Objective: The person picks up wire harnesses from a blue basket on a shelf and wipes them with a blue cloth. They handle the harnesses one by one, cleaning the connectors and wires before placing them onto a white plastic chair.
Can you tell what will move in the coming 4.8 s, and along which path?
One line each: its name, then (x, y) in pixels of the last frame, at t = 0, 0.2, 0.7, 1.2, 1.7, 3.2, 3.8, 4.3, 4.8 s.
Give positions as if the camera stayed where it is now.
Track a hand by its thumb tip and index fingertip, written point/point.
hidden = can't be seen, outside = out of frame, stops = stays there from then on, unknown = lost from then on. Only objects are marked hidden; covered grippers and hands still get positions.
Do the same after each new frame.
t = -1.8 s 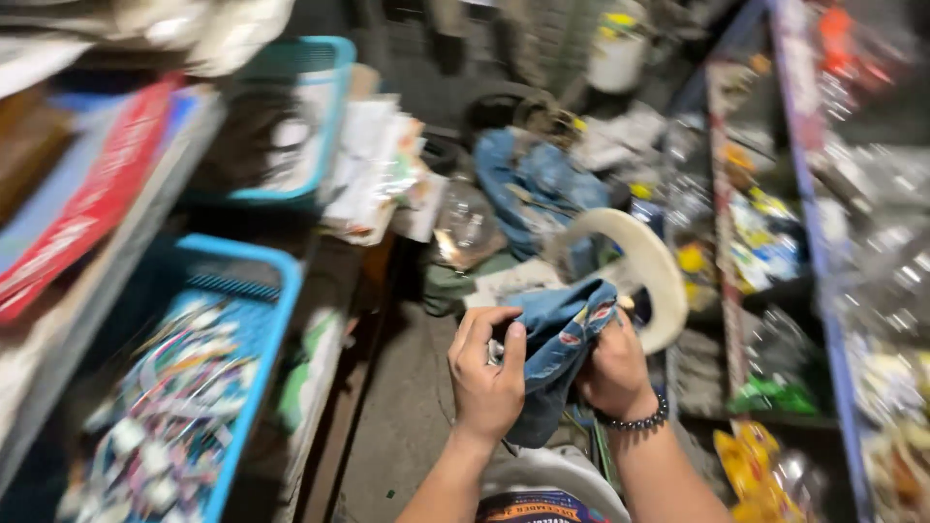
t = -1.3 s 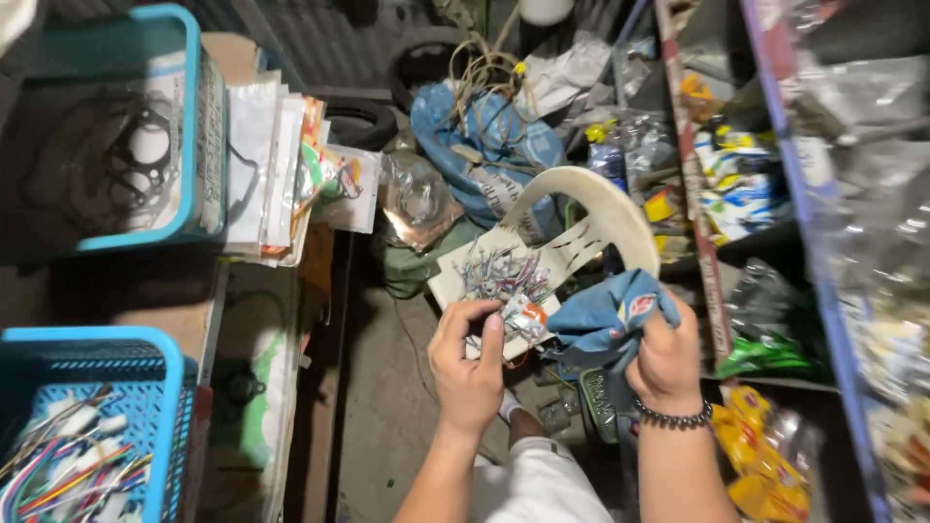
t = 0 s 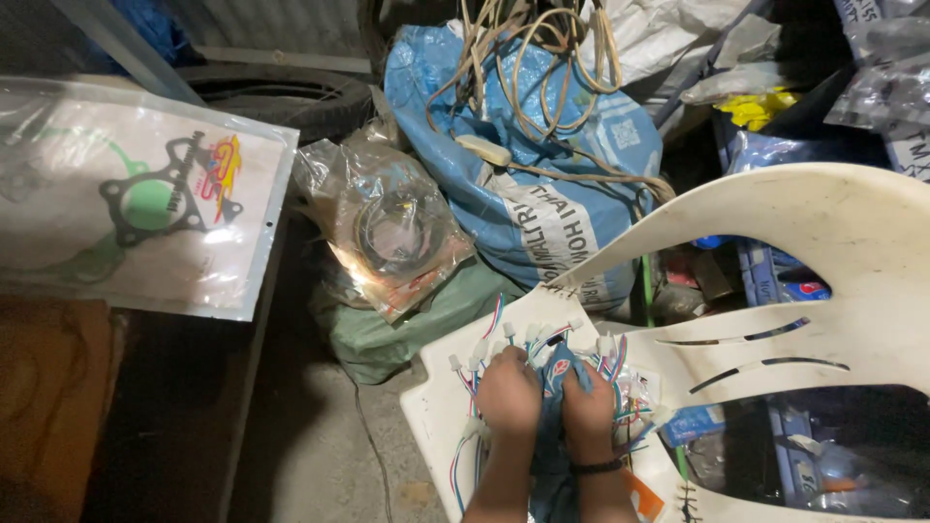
blue cloth: (557, 400) (554, 398) (694, 498) hidden hidden hidden hidden hidden hidden
wire harness with white connector: (526, 349) (522, 355) (644, 483) hidden hidden hidden hidden hidden hidden
left hand: (523, 371)/(522, 360) (524, 376)/(514, 366) outside/(647, 503) unknown
right hand: (568, 375)/(562, 372) (563, 374)/(554, 361) (701, 472)/(676, 424) unknown

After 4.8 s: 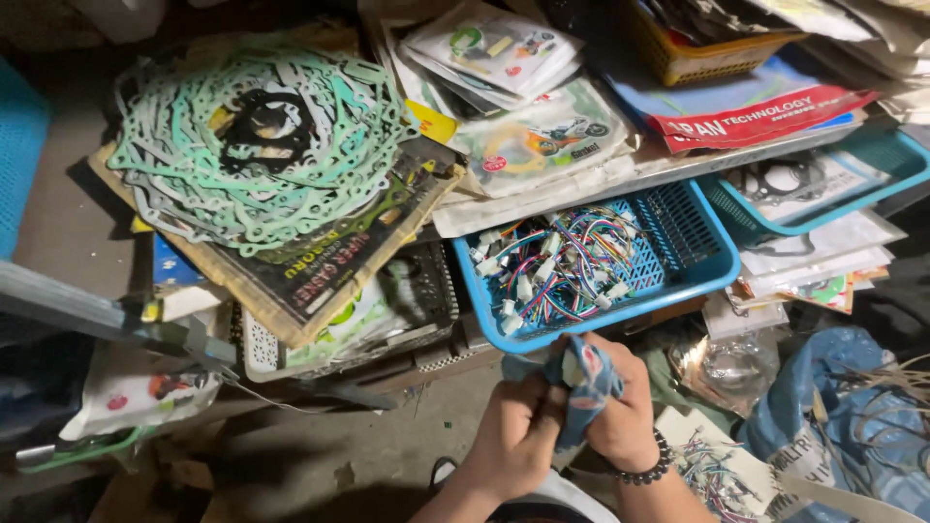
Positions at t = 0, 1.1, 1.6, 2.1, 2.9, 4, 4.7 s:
blue cloth: (581, 381) (560, 448) (584, 420) (575, 407) (572, 438) (601, 407) (580, 392)
wire harness with white connector: hidden (538, 395) (558, 380) (540, 368) (550, 383) (591, 351) (557, 339)
left hand: (562, 400)/(559, 425) (552, 404)/(554, 391) (587, 391)/(575, 382) (569, 387)/(548, 359) (568, 391)/(558, 386) (579, 401)/(577, 390) (556, 381)/(548, 359)
right hand: (571, 384)/(572, 387) (548, 414)/(553, 433) (606, 359)/(584, 363) (592, 370)/(599, 352) (574, 407)/(582, 416) (586, 381)/(585, 372) (593, 370)/(577, 337)

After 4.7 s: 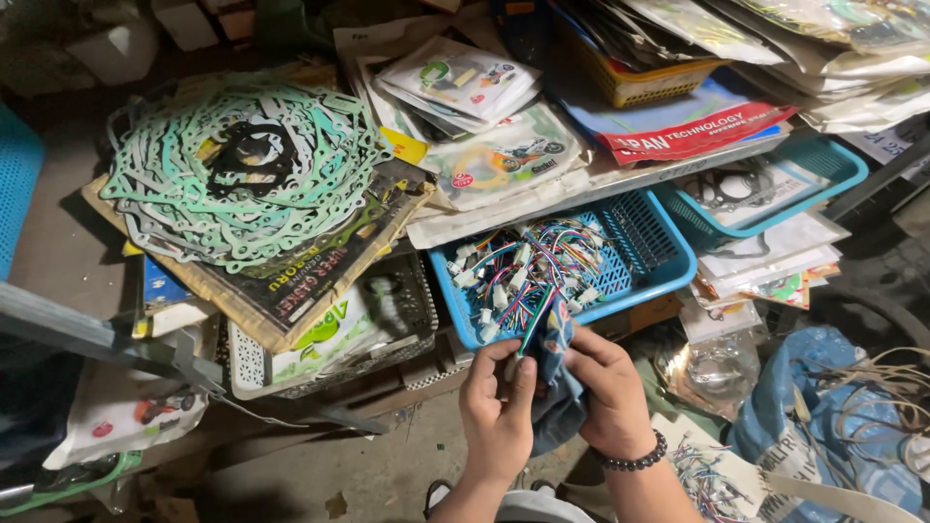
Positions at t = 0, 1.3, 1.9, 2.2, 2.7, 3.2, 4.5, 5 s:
blue cloth: (557, 381) (580, 391) (578, 414) (597, 377) (570, 401) (573, 372) (546, 406) (545, 398)
wire harness with white connector: (532, 331) (547, 373) (570, 352) (569, 389) (548, 329) (552, 367) (516, 344) (532, 331)
left hand: (532, 367)/(525, 350) (551, 401)/(543, 364) (565, 394)/(559, 379) (580, 406)/(578, 390) (544, 387)/(536, 355) (557, 397)/(550, 386) (521, 388)/(510, 371) (526, 377)/(521, 372)
right hand: (567, 359)/(551, 330) (586, 368)/(577, 345) (570, 377)/(560, 363) (599, 346)/(599, 344) (557, 375)/(545, 347) (585, 322)/(578, 317) (538, 351)/(525, 348) (539, 356)/(524, 343)

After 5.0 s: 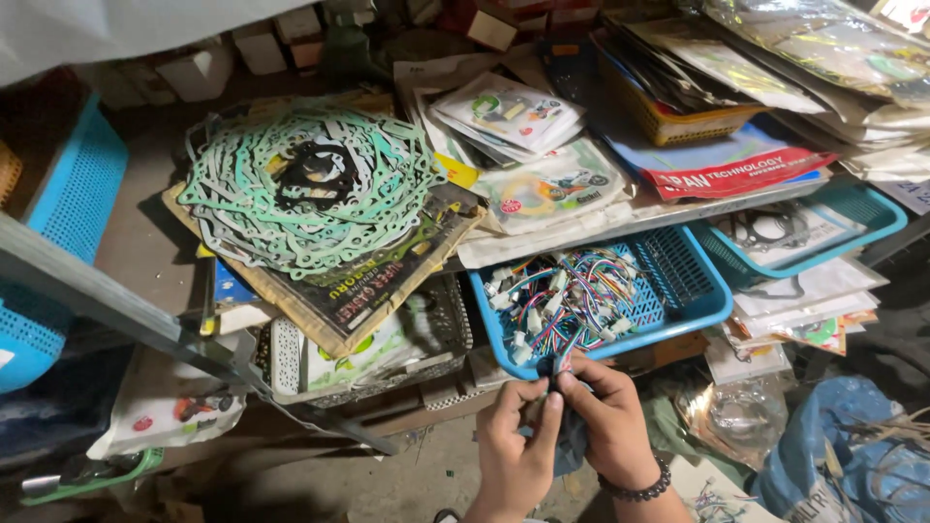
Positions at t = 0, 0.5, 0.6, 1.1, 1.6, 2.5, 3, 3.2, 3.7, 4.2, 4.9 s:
blue cloth: (570, 426) (561, 399) (563, 393) (580, 381) (579, 372) (589, 357) (621, 356) (603, 371) (619, 354) (615, 351) outside
wire harness with white connector: (561, 357) (555, 324) (557, 316) (568, 320) (573, 315) (567, 326) (597, 338) (609, 308) (604, 318) hidden hidden
left hand: (555, 402)/(549, 396) (545, 354)/(541, 347) (545, 347)/(544, 339) (561, 343)/(562, 333) (567, 339)/(566, 332) (571, 339)/(570, 335) (606, 350)/(605, 343) (592, 339)/(591, 324) (599, 335)/(594, 330) (592, 357)/(587, 322) outside
right hand: (566, 383)/(551, 369) (563, 355)/(554, 334) (562, 347)/(554, 326) (572, 335)/(563, 323) (575, 331)/(573, 330) (605, 309)/(602, 310) (638, 315)/(639, 310) (602, 334)/(599, 320) (643, 302)/(640, 297) (652, 308)/(647, 287) outside

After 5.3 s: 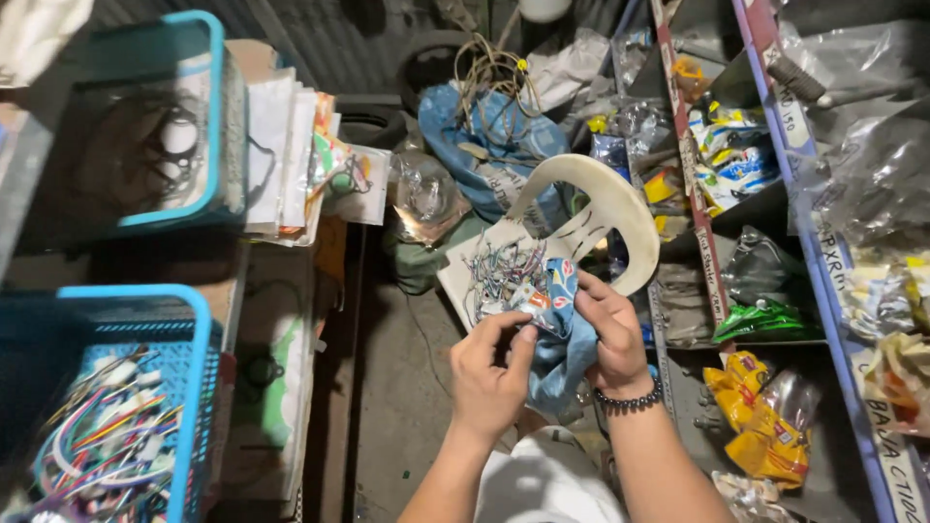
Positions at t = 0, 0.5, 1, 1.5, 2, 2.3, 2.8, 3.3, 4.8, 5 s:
blue cloth: (558, 337) (541, 303) (515, 306) (516, 315) (511, 304) (507, 323) (507, 377) outside outside outside
wire harness with white connector: hidden hidden hidden (523, 263) (518, 256) (505, 282) (488, 323) (468, 494) outside outside
left hand: (528, 334)/(528, 320) (512, 282)/(516, 278) (506, 271)/(504, 271) (514, 275)/(510, 277) (508, 273)/(512, 268) (494, 303)/(497, 300) (490, 338)/(497, 333) (438, 501)/(457, 502) outside outside
right hand: (581, 300)/(561, 271) (564, 268)/(558, 276) (517, 276)/(523, 272) (520, 274)/(525, 270) (510, 269)/(511, 267) (503, 299)/(503, 298) (492, 354)/(488, 349) (502, 443)/(486, 444) outside outside

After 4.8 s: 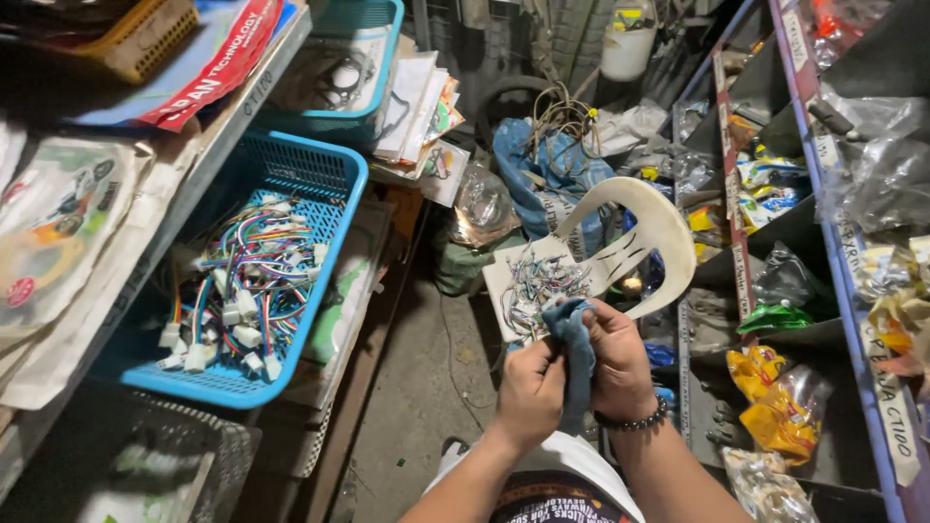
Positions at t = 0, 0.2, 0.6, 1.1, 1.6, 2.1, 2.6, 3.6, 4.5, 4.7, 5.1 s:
blue cloth: (574, 356) (572, 366) (565, 377) (537, 357) (541, 367) (527, 380) (489, 364) (496, 387) (514, 347) (522, 340) (525, 325)
wire harness with white connector: (541, 340) (537, 344) (541, 348) hidden hidden hidden hidden (477, 313) (494, 313) (502, 313) (507, 297)
left hand: (564, 359)/(568, 365) (554, 377)/(563, 383) (545, 387)/(561, 385) (532, 382)/(539, 390) (531, 388)/(537, 390) (515, 381)/(521, 385) (482, 380)/(494, 378) (480, 372)/(500, 380) (488, 334)/(496, 338) (491, 333)/(501, 336) (502, 323)/(515, 330)
right hand: (583, 315)/(565, 306) (578, 315)/(564, 315) (568, 314)/(547, 330) (539, 329)/(528, 343) (551, 326)/(519, 338) (532, 336)/(511, 325) (490, 344)/(475, 331) (487, 333)/(474, 334) (508, 307)/(516, 314) (523, 312)/(524, 315) (524, 315)/(513, 300)

